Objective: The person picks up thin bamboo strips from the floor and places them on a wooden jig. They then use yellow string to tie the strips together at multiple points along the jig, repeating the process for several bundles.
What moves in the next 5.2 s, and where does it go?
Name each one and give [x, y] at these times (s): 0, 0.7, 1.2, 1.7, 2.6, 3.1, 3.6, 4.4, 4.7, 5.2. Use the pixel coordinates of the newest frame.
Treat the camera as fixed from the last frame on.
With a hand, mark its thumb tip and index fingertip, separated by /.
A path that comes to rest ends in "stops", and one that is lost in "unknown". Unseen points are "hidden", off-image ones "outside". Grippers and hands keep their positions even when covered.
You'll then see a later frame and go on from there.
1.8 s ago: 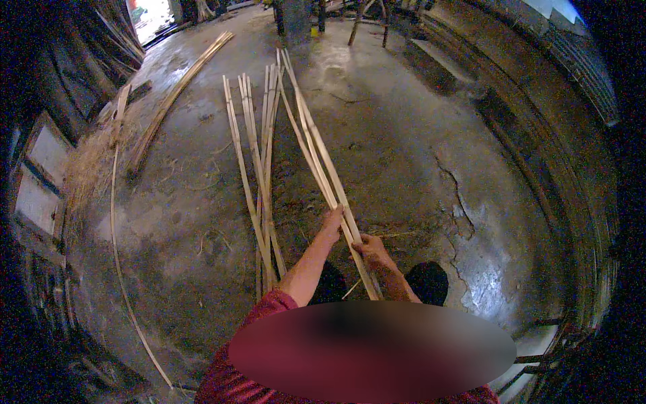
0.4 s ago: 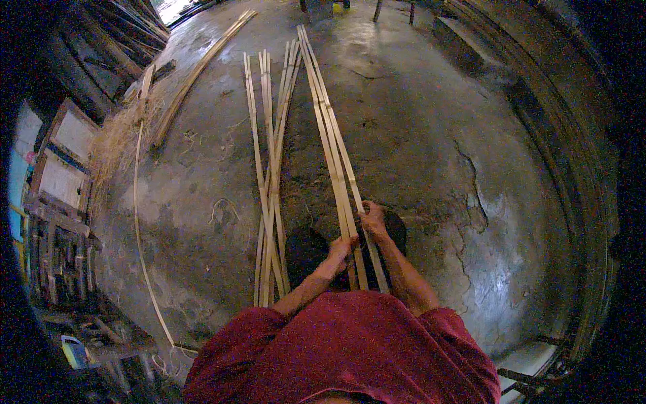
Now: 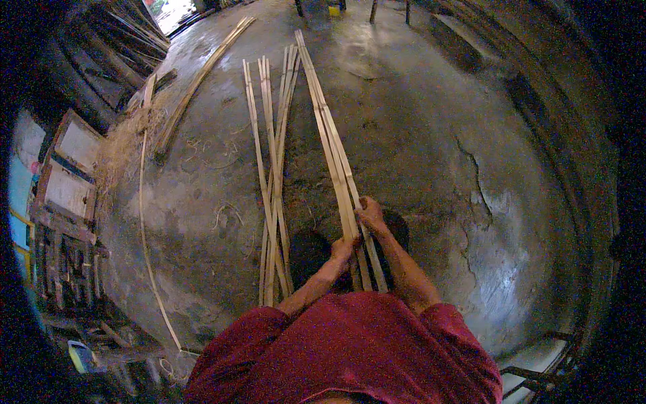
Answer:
bundle of thin bamboo strips: [342, 182] [343, 187] [340, 183] [340, 185] [266, 116] [166, 106] [196, 208] [214, 169] stops
left hand: [359, 236]/[358, 238] [360, 240]/[358, 238] [354, 238]/[356, 238] [353, 238]/[351, 237] [256, 137]/[269, 134] [164, 129]/[167, 136] [204, 282]/[202, 286] [242, 324]/[235, 325] [314, 277]/[309, 277] [316, 279]/[311, 279]
right hand: [355, 210]/[359, 201] [361, 205]/[358, 204] [362, 216]/[357, 215] [355, 203]/[354, 205] [349, 171]/[346, 171] [348, 217]/[347, 214] [357, 214]/[356, 209] [373, 230]/[372, 225] [376, 248]/[373, 240] [372, 263]/[365, 255]

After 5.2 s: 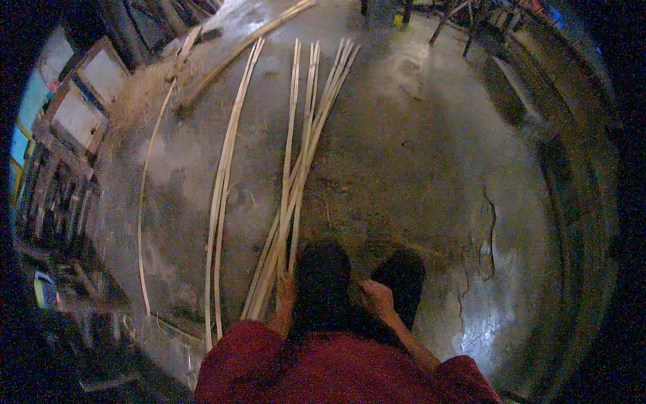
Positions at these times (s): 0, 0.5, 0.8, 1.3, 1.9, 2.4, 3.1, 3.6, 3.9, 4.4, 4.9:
long flat bamboo strip: hidden [292, 215] [258, 153] [517, 49] [581, 127] [609, 144] hidden hidden [618, 212] [617, 199] [617, 199]
left hand: [295, 286]/[290, 285] [288, 264]/[285, 259] [240, 187]/[239, 174] outside [533, 5]/[533, 7] [567, 58]/[569, 59] unknown
right hand: [363, 293]/[359, 282] [358, 294]/[356, 284] [293, 303]/[299, 270] [572, 67]/[568, 69] unknown

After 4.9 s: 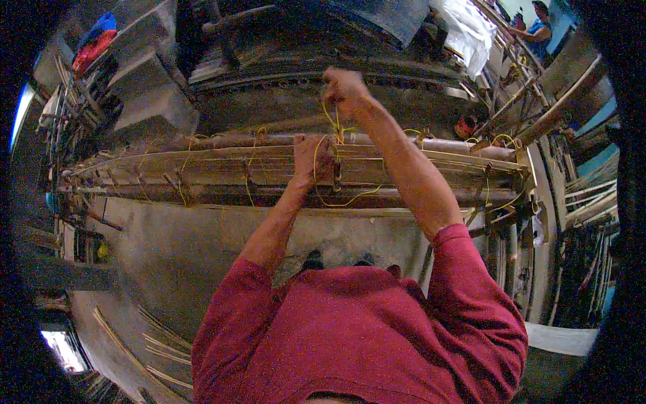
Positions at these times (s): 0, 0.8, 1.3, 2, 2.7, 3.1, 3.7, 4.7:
yellow string: [331, 121] [334, 146] [345, 153] stops
yellow string: [422, 166] [422, 166] [395, 132] [419, 132] [423, 155] stops
yellow string: [487, 182] [487, 182] [487, 182] [487, 182] [478, 170] [454, 149] [466, 172] hidden
left hand: [329, 151]/[328, 146] [340, 79]/[332, 76] [411, 158]/[405, 157] [427, 81]/[419, 96] [461, 171]/[460, 168] [462, 164]/[451, 163] [470, 133]/[460, 127] [516, 152]/[513, 150]
right hand: [321, 72]/[323, 82] [383, 209]/[396, 192] [403, 97]/[402, 100] [411, 206]/[404, 202] [473, 197]/[476, 201] [456, 128]/[459, 132] [497, 204]/[501, 193] [487, 216]/[483, 208]

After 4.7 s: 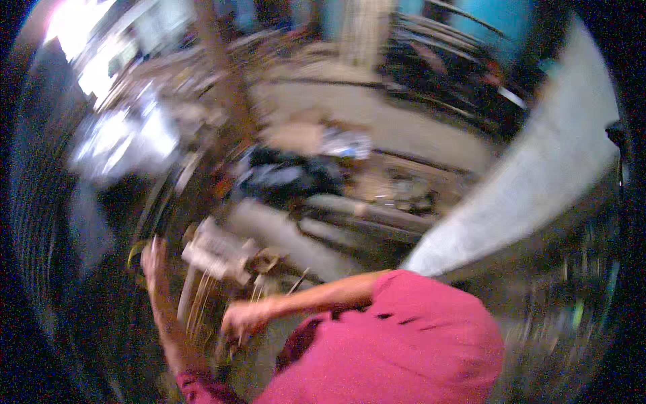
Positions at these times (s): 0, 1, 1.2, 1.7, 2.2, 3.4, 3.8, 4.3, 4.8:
yellow string: outside outside outside outside outside [171, 393] [181, 388] stops
left hand: [187, 248]/[186, 248] [271, 291]/[265, 282] [285, 313]/[278, 302] outside/[291, 398] outside [152, 384]/[151, 378] outside outside outside
right hand: [239, 334]/[230, 331] [393, 344]/[387, 348] [548, 352]/[542, 350] unknown

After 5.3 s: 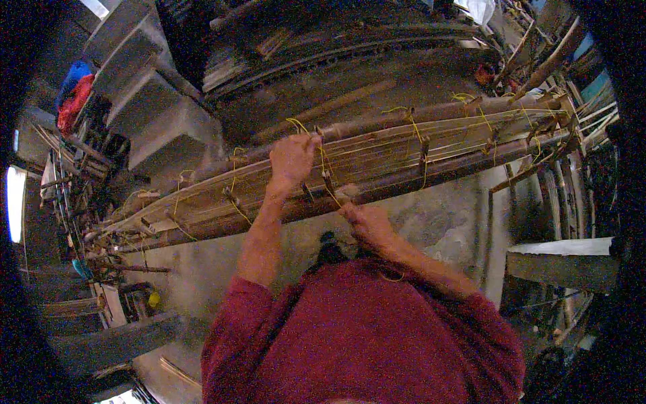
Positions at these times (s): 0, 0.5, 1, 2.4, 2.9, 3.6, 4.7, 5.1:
yellow string: [325, 172] [331, 160] [327, 168] [235, 164] [232, 173] hidden [294, 221] hidden
yellow string: [234, 187] [234, 187] [234, 187] [234, 187] [234, 187] [188, 213] [187, 239] [172, 272]
left hand: [317, 134]/[309, 141] [330, 123]/[323, 124] [221, 131]/[220, 116] [250, 173]/[248, 172] [235, 125]/[241, 129] [171, 214]/[172, 200] [215, 177]/[217, 173] [124, 213]/[128, 209]
right hand: [346, 224]/[343, 216] [345, 226]/[343, 216] [298, 218]/[307, 204] [228, 133]/[233, 137] [228, 244]/[229, 240] [174, 246]/[183, 246] [191, 288]/[196, 283] [163, 273]/[174, 275]

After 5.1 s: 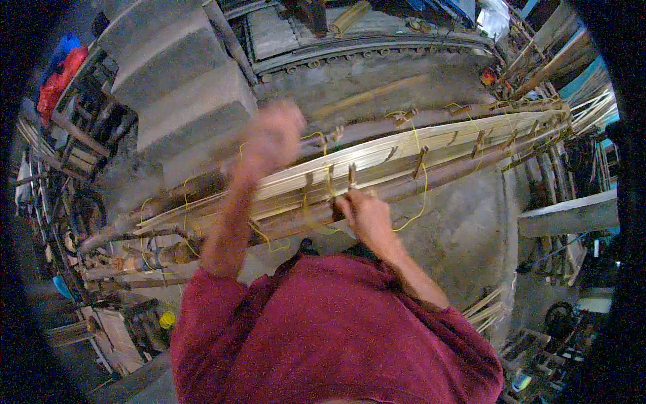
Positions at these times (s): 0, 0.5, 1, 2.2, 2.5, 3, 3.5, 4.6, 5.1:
yellow string: [325, 172] [321, 208] [349, 158] [320, 184] [320, 184] [320, 184] hidden hidden hidden
yellow string: [275, 163] [275, 163] [275, 163] [264, 194] [275, 174] [280, 178] stops
yellow string: hidden hidden [193, 200] [193, 200] [193, 200] [204, 213] [168, 166] [214, 196] hidden
yellow string: hidden hidden hidden [155, 228] [155, 228] [155, 228] [155, 228] [151, 222] [178, 281]
left hand: [295, 110]/[291, 110] [320, 153]/[316, 158] [343, 91]/[335, 96] [273, 145]/[272, 157] [292, 113]/[287, 118] [234, 119]/[231, 117] [227, 174]/[226, 172] [124, 186]/[126, 195] [175, 213]/[176, 208]
right hand: [335, 206]/[351, 206] [308, 141]/[316, 141] [327, 222]/[331, 217] [254, 225]/[260, 218] [256, 229]/[261, 226] [231, 227]/[246, 223] [174, 148]/[183, 153] [160, 252]/[170, 250] [141, 249]/[155, 260]

